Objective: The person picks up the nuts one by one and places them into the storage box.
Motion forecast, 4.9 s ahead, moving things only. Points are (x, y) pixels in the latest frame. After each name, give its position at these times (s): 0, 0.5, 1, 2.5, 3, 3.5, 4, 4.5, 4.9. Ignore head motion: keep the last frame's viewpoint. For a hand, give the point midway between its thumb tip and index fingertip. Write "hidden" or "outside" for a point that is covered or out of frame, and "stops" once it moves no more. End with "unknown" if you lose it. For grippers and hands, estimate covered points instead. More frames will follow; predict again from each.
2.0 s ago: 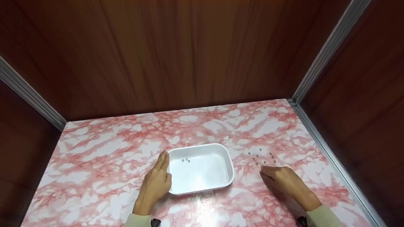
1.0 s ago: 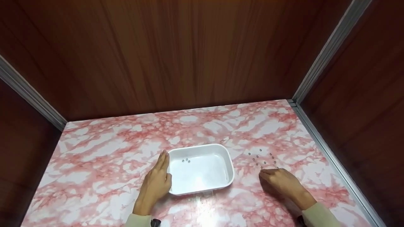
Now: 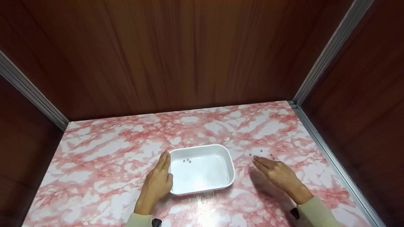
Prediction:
small metal nut: (251, 163) (240, 161) (228, 158) (199, 154) (190, 163) stops
right hand: (259, 161) (246, 156) (231, 154) (203, 150) (202, 151) (208, 153) (227, 147) (251, 145) (266, 151)

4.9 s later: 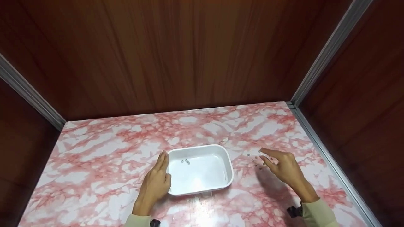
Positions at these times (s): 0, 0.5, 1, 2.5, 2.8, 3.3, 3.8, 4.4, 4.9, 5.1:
small metal nut: hidden hidden (271, 169) hidden hidden hidden hidden (227, 159) (216, 157) (212, 157)
right hand: (265, 152) (274, 168) (280, 174) (273, 168) (269, 164) (256, 160) (244, 158) (231, 155) (220, 154) (216, 153)

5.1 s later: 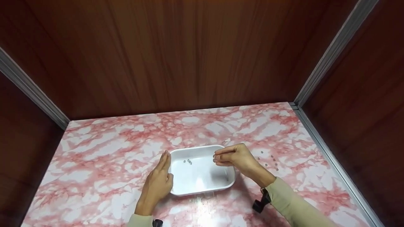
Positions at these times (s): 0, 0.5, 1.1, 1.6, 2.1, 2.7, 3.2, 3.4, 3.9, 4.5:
small metal nut: (214, 157) (206, 156) (202, 155) (202, 161) stops
right hand: (219, 154) (211, 152) (206, 151) (209, 151) (224, 148) (254, 148) (267, 155) (271, 159) (280, 169) (285, 174)

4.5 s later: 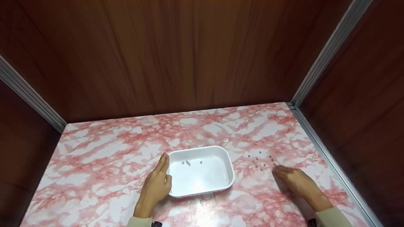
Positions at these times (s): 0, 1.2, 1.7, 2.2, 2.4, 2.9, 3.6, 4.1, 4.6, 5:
small metal nut: hidden (272, 168) hidden hidden hidden hidden (237, 153) (225, 158) (214, 156) (207, 157)
right hand: (283, 174) (279, 170) (277, 167) (268, 162) (263, 158) (252, 154) (241, 149) (230, 151) (219, 151) (210, 152)

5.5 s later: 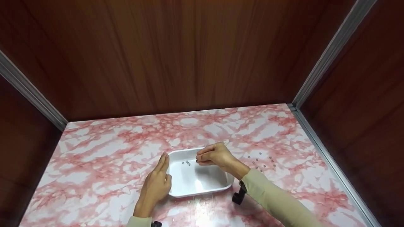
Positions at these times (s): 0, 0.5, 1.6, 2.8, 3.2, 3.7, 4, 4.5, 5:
small metal nut: (196, 159) (196, 161) (195, 167) stops
right hand: (201, 154) (199, 155) (215, 154) (262, 155) (272, 159) (275, 163) (275, 164) (279, 169) (277, 166)

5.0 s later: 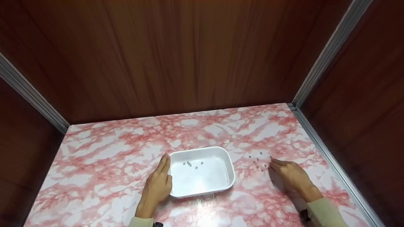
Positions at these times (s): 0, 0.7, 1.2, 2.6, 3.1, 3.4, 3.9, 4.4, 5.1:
small metal nut: hidden hidden hidden (226, 157) (214, 160) (210, 160) (205, 159) (203, 159) (191, 162)
right hand: (277, 165) (270, 158) (258, 155) (229, 152) (218, 155) (214, 156) (208, 154) stops

